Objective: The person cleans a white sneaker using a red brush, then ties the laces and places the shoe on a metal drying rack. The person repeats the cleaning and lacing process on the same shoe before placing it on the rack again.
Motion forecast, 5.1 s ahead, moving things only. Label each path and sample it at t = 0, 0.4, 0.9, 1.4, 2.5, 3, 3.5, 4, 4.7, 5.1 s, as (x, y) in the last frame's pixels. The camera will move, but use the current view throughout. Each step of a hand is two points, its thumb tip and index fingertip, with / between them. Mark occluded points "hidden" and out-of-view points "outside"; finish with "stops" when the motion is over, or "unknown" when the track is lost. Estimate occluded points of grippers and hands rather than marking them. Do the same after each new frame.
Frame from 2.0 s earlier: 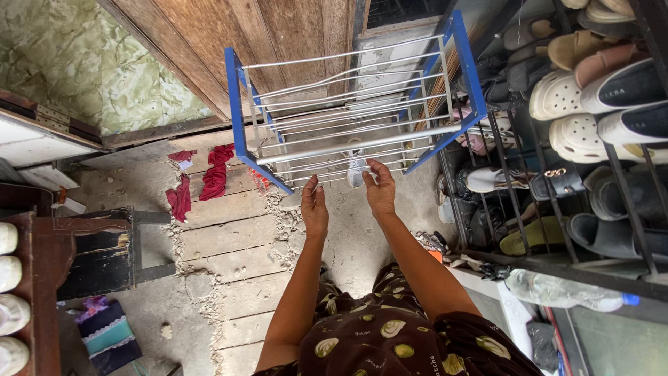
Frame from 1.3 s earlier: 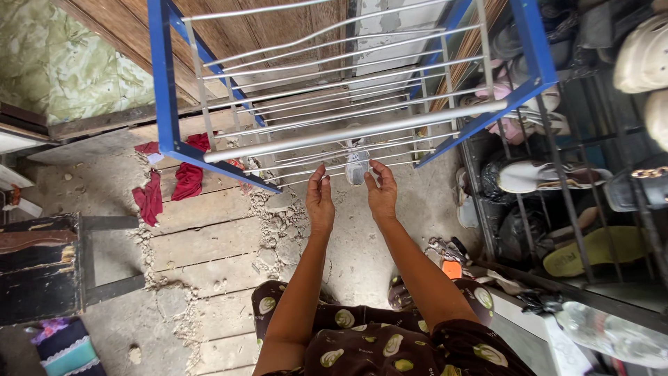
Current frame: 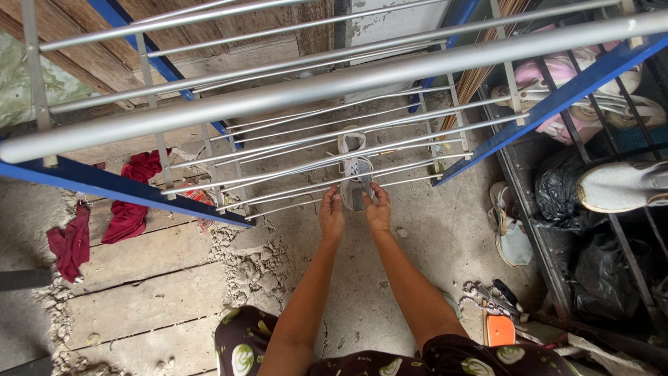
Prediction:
white and grey knit sneaker: (356, 170) (360, 170) (361, 167) (372, 173) (396, 156) (289, 168) (108, 222) outside outside outside
left hand: (337, 198)/(335, 189) (348, 192)/(344, 184) (350, 181)/(341, 177) (356, 182)/(348, 176) (355, 176)/(347, 161) (229, 211)/(231, 194) (24, 276)/(45, 256) outside outside outside
right hand: (364, 195)/(371, 187) (365, 192)/(374, 183) (368, 184)/(383, 178) (376, 177)/(383, 182) (415, 157)/(407, 165) (321, 174)/(332, 157) (156, 207)/(168, 184) outside outside outside

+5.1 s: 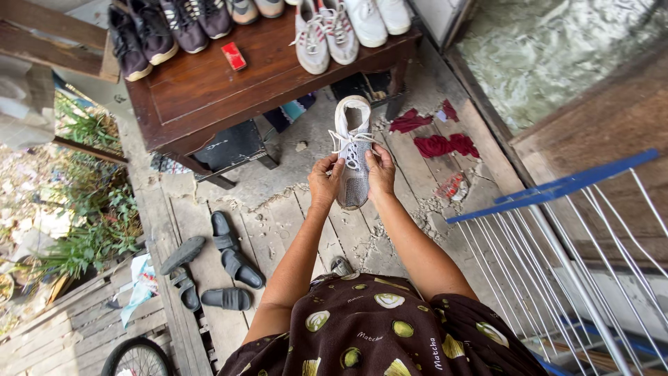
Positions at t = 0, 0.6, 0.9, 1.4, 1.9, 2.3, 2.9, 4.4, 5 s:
white and grey knit sneaker: (353, 153) (300, 140) (297, 124) (289, 97) (294, 84) (308, 78) (319, 82) (329, 81) (326, 93)
left hand: (342, 160)/(336, 156) (287, 154)/(283, 147) (284, 138)/(280, 131) (278, 110)/(273, 102) (282, 95)/(279, 86) (275, 95)/(273, 84) (259, 89)/(254, 80) (280, 80)/(274, 68) (315, 84)/(309, 65)
right hand: (368, 152)/(370, 144) (316, 137)/(317, 129) (313, 121)/(313, 112) (307, 94)/(308, 87) (309, 81)/(313, 77) (316, 80)/(325, 73) (282, 84)/(285, 74) (337, 79)/(342, 69) (341, 77)/(347, 63)

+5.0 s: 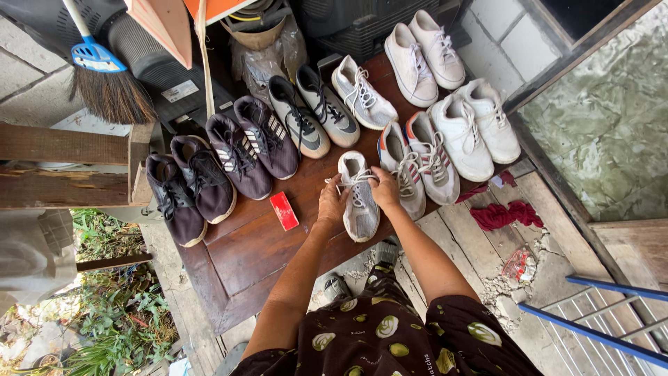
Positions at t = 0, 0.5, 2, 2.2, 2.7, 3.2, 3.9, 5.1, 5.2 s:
white and grey knit sneaker: (358, 195) (356, 198) (367, 192) (365, 193) (369, 188) (365, 190) (360, 190) (350, 208) (353, 208)
left hand: (348, 192)/(339, 176) (342, 183)/(338, 183) (338, 182)/(336, 178) (336, 182)/(335, 178) (363, 182)/(358, 173) (347, 163)/(350, 168) (327, 186)/(317, 171) (339, 195)/(339, 189) (341, 199)/(340, 190)
right hand: (369, 179)/(373, 166) (375, 174)/(375, 174) (367, 180)/(368, 175) (371, 171)/(373, 173) (464, 141)/(488, 134) (421, 165)/(431, 157) (368, 179)/(368, 168) (364, 192)/(366, 184) (364, 193)/(366, 185)

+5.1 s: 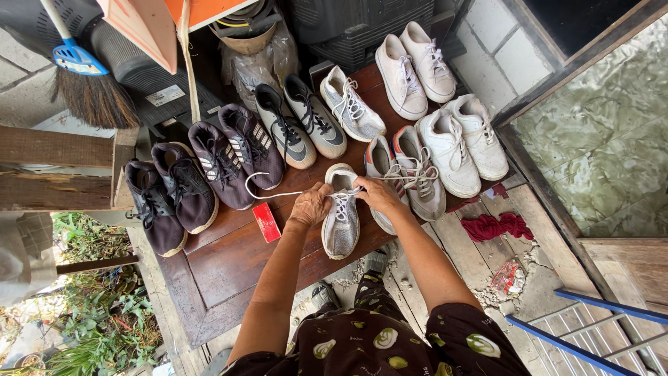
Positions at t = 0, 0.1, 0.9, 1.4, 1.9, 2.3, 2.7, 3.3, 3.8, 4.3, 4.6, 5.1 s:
white and grey knit sneaker: (340, 211) (343, 211) (342, 209) (334, 202) (337, 195) (340, 193) (338, 200) (340, 202) (340, 202) (343, 208) (347, 190) (339, 186)
red brush: (266, 222) (266, 222) (266, 222) (266, 222) (266, 222) (275, 211) (279, 211) (318, 194) (351, 184) (377, 182) (381, 175) (376, 179)
left hand: (330, 198)/(330, 191) (332, 202)/(331, 193) (339, 199)/(334, 191) (323, 201)/(318, 186) (294, 199)/(288, 190) (289, 217)/(275, 202) (293, 218)/(275, 200) (318, 200)/(315, 184) (337, 189)/(340, 174) (340, 172)/(336, 163) (311, 177)/(307, 177) (329, 208)/(322, 180)
right hand: (355, 195)/(357, 187) (355, 196)/(357, 188) (347, 190)/(349, 184) (347, 188)/(346, 177) (365, 170)/(370, 160) (331, 199)/(335, 190) (332, 200)/(337, 191) (333, 194)/(332, 183) (354, 187)/(358, 172) (377, 186)/(381, 173) (379, 180)/(385, 166) (376, 180)/(383, 169)

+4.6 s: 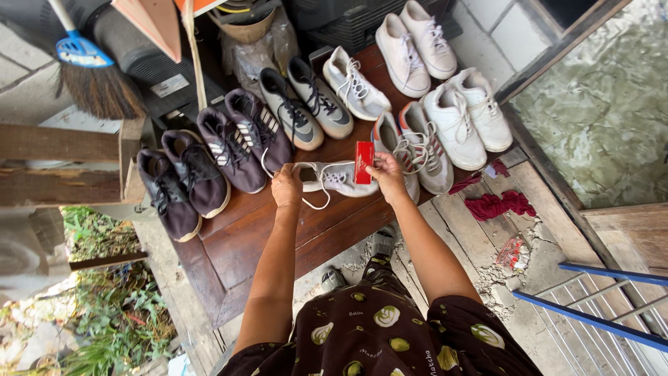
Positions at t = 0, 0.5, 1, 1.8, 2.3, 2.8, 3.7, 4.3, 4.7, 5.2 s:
white and grey knit sneaker: (334, 179) (325, 175) (325, 171) (321, 190) (325, 191) (330, 174) (324, 173) (322, 172) (327, 170) (329, 177)
red brush: (364, 162) (358, 166) (365, 166) (381, 161) (378, 161) (366, 177) (353, 164) (326, 160) (330, 159) (339, 163)
left hand: (298, 167)/(294, 167) (317, 197)/(308, 169) (325, 191)/(320, 184) (325, 140)/(330, 133) (339, 181)/(312, 150) (325, 206)/(310, 183) (314, 204)/(302, 190) (313, 195)/(296, 183) (320, 207)/(303, 170) (322, 206)/(303, 182)
right hand: (367, 168)/(373, 154) (363, 169)/(370, 157) (369, 170)/(377, 156) (380, 164)/(388, 151) (377, 166)/(384, 153) (367, 181)/(375, 167) (356, 174)/(369, 159) (337, 175)/(340, 157) (340, 178)/(340, 160) (346, 177)/(345, 161)

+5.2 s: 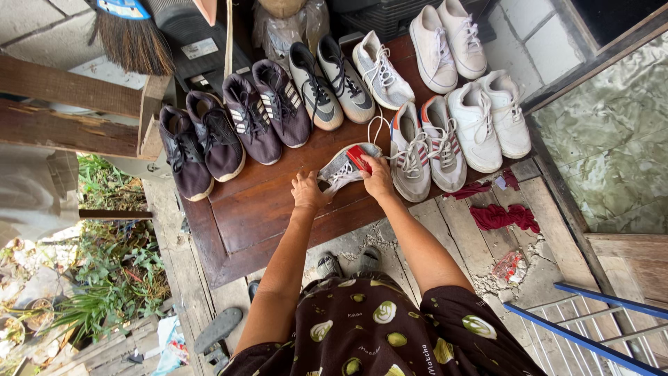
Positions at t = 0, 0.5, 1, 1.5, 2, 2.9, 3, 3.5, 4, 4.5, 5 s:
white and grey knit sneaker: (343, 169) (347, 165) (339, 168) (337, 165) (335, 162) (329, 154) (331, 153) (337, 149) (341, 151) stops
red brush: (359, 160) (378, 137) (365, 132) (373, 138) (381, 149) (374, 142) (368, 144) (380, 139) (384, 138) (355, 141) (346, 142)
left hand: (332, 198)/(316, 171) (335, 199)/(317, 171) (332, 202)/(310, 172) (323, 198)/(304, 167) (319, 197)/(303, 163) (310, 190)/(292, 160) (312, 189)/(295, 160) (318, 186)/(301, 155) (323, 188)/(307, 155) stops
right hand: (361, 172)/(363, 154) (380, 156)/(378, 142) (371, 150)/(367, 135) (371, 158)/(371, 143) (372, 163)/(374, 150) (371, 160)/(367, 146) (365, 159)/(360, 147) (373, 156)/(375, 142) (377, 154)/(375, 141) (354, 159)/(350, 147) (350, 159)/(347, 146)

